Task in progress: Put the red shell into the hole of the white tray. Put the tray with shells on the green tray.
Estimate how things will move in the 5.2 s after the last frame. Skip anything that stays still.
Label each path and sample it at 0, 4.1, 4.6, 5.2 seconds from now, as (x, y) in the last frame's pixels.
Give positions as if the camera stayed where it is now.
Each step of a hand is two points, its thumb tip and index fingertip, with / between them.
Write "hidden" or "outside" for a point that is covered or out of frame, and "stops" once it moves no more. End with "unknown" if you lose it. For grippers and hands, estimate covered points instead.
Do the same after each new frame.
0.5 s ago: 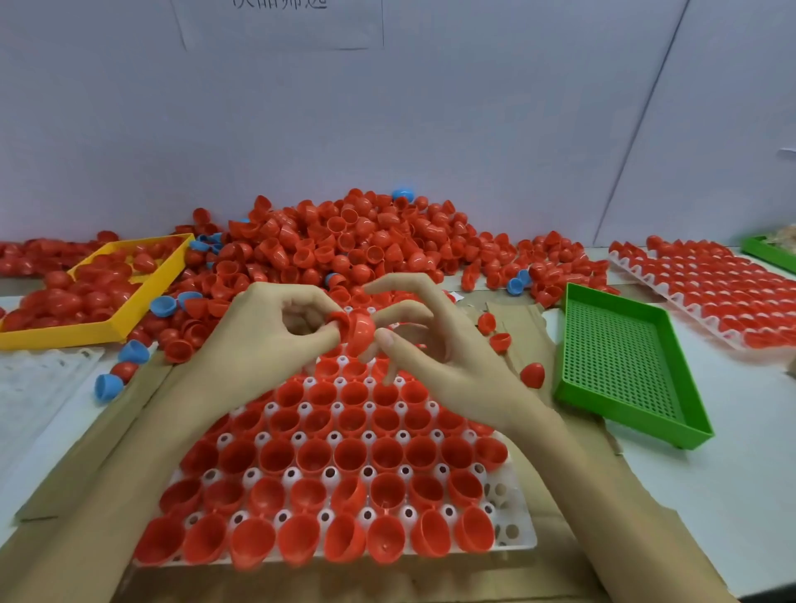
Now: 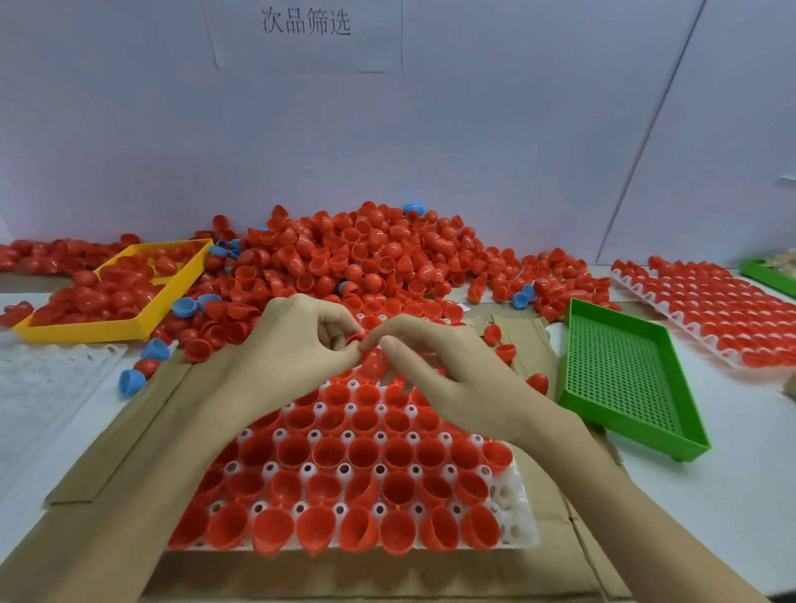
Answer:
white tray filled with red shells: (354, 429) (689, 273) (714, 273) (736, 277)
left hand: (363, 347)/(363, 349) (572, 264)/(584, 264) (620, 269)/(618, 263) (648, 277)/(649, 272)
right hand: (384, 345)/(368, 342) (776, 309)/(761, 310) (763, 302)/(728, 300) (741, 330)/(722, 313)

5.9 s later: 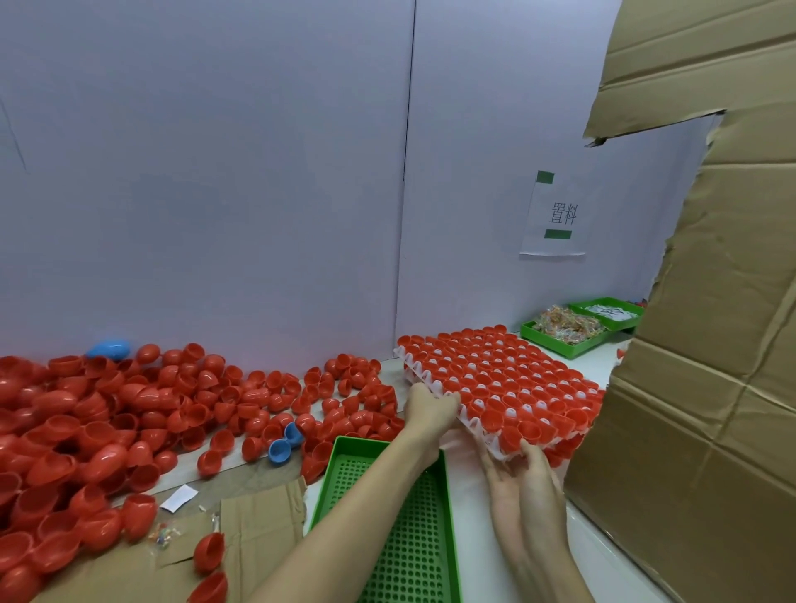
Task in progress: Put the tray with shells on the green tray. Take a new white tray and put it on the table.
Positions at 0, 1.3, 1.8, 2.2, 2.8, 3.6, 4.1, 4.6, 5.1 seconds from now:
white tray filled with red shells: (498, 378) (505, 377) (508, 393) (362, 383) stops
left hand: (455, 403)/(459, 403) (469, 403)/(474, 396) (299, 455)/(309, 448) outside unknown
right hand: (516, 436)/(514, 416) (508, 434)/(529, 438) (519, 453)/(529, 451) (468, 445)/(467, 454) outside outside outside outside outside

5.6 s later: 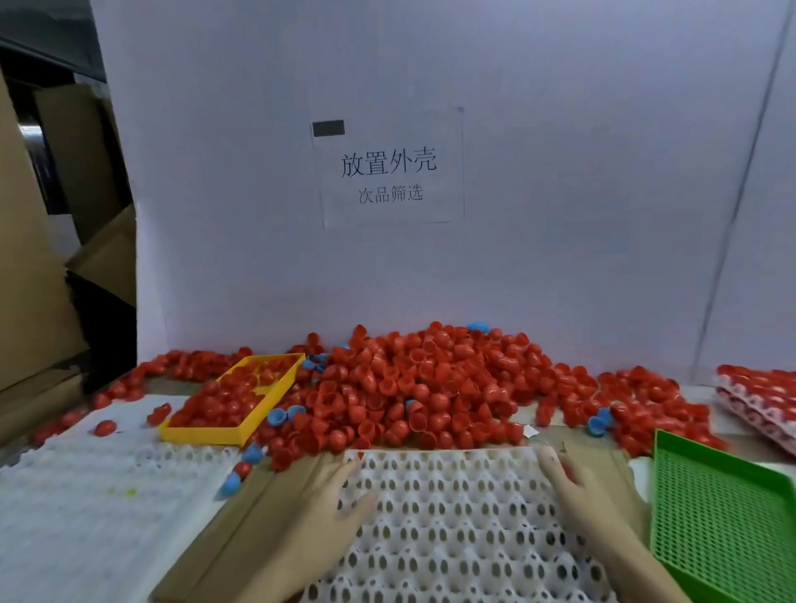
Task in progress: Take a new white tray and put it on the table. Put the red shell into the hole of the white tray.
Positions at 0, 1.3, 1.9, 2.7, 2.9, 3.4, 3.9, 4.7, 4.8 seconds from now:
white perforated tray: (458, 541) (436, 490) (424, 511) stops
red shell: hidden hidden (464, 425) (417, 455) (413, 462) (338, 422) (363, 437) (362, 442) (362, 444)
left hand: (376, 483)/(361, 444) (358, 423)/(362, 425) (326, 410)/(327, 420) (434, 467)/(434, 428) (424, 464)/(431, 433) (342, 424)/(345, 405) (357, 427)/(362, 417) stops
right hand: (536, 438)/(534, 457) (517, 450)/(504, 434) (462, 422)/(454, 420) (432, 452)/(428, 444) (428, 463)/(424, 452) (469, 437)/(453, 430) (471, 456)/(452, 437) (471, 461)/(450, 454) (470, 461)/(451, 455)

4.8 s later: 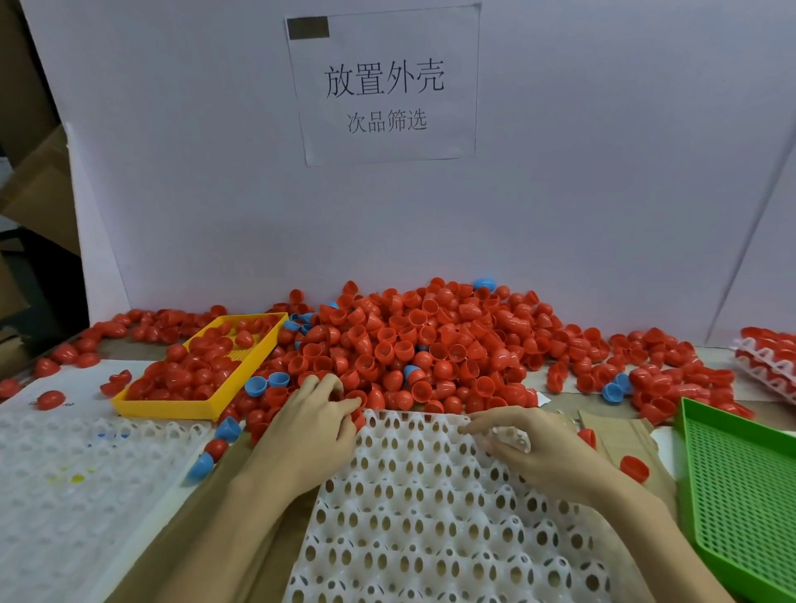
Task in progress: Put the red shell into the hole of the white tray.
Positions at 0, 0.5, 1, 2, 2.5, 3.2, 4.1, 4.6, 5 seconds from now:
red shell: hidden hidden hidden (505, 396) (458, 427) (242, 357) hidden hidden hidden
red shell: hidden hidden hidden hidden (444, 403) (466, 423) (449, 450) (387, 413) (387, 428)
left hand: (349, 406)/(361, 385) (364, 414)/(369, 402) (363, 407)/(364, 390) (401, 410)/(409, 397) (471, 445)/(446, 386) (251, 364)/(242, 345) (457, 452)/(451, 395) (351, 429)/(352, 398) (366, 415)/(371, 404)
right hand: (483, 438)/(460, 432) (485, 440)/(462, 432) (489, 435)/(469, 428) (509, 389)/(501, 379) (459, 423)/(445, 412) (473, 417)/(466, 407) (457, 445)/(449, 430) (396, 401)/(390, 397) (398, 411)/(395, 414)

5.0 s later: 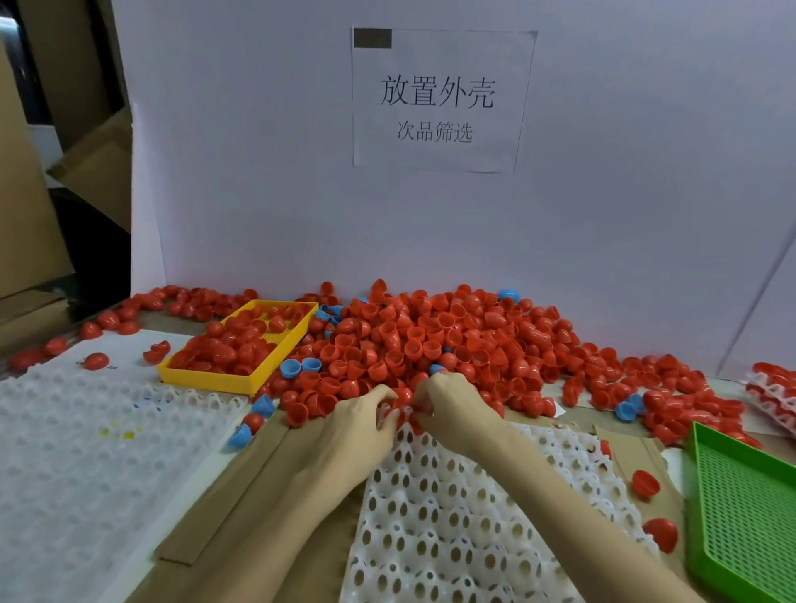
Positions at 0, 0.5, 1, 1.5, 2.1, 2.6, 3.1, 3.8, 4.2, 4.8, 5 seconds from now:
red shell: hidden (536, 404) (540, 401) (511, 429) (257, 346) hidden hidden hidden hidden hidden hidden
red shell: hidden hidden hidden hidden hidden hidden (539, 409) (527, 379) (483, 414) (479, 409) (477, 406)
red shell: hidden hidden hidden hidden hidden hidden hidden hidden (503, 448) (488, 441) (497, 440)
left hand: (397, 405)/(401, 395) (406, 392)/(409, 367) (439, 435)/(437, 423) (516, 454)/(516, 394) (282, 367)/(245, 336) (404, 392)/(397, 392) (415, 399)/(407, 404) (420, 397)/(419, 392) (482, 428)/(485, 401) (468, 409)/(474, 403) (471, 409)/(477, 383)
right hand: (425, 405)/(420, 407) (556, 389)/(545, 389) (532, 405)/(530, 391) (520, 432)/(510, 418) (535, 416)/(517, 422) (562, 402)/(552, 398) (534, 416)/(534, 404) (526, 384)/(532, 398) (485, 430)/(482, 443) (486, 434)/(482, 408) (492, 434)/(484, 417)

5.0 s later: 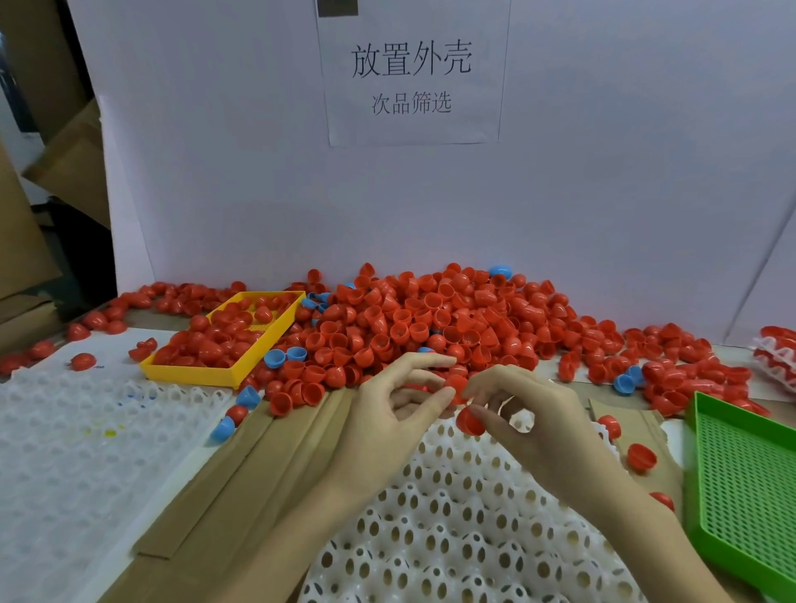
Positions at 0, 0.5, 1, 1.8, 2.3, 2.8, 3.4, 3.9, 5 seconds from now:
red shell: (470, 420) (468, 417) (457, 416) (432, 410) (434, 410) (434, 410) hidden hidden hidden
red shell: hidden hidden hidden hidden hidden (494, 355) (496, 362) (455, 380) (458, 392)
red shell: hidden hidden hidden hidden hidden (513, 379) (518, 379) (485, 399) (471, 424)
left hand: (449, 390)/(453, 362) (459, 410)/(452, 369) (444, 404)/(447, 378) (367, 371)/(375, 372) (436, 423)/(445, 405) (430, 407)/(441, 396) (453, 401)/(453, 363) (450, 394)/(452, 364) (460, 399)/(460, 377)
right hand: (473, 414)/(463, 397) (469, 415)/(465, 385) (462, 415)/(458, 385) (437, 400)/(432, 390) (502, 390)/(490, 361) (505, 371)/(509, 369) (526, 400)/(525, 394) (493, 413)/(489, 407) (477, 446)/(478, 440)

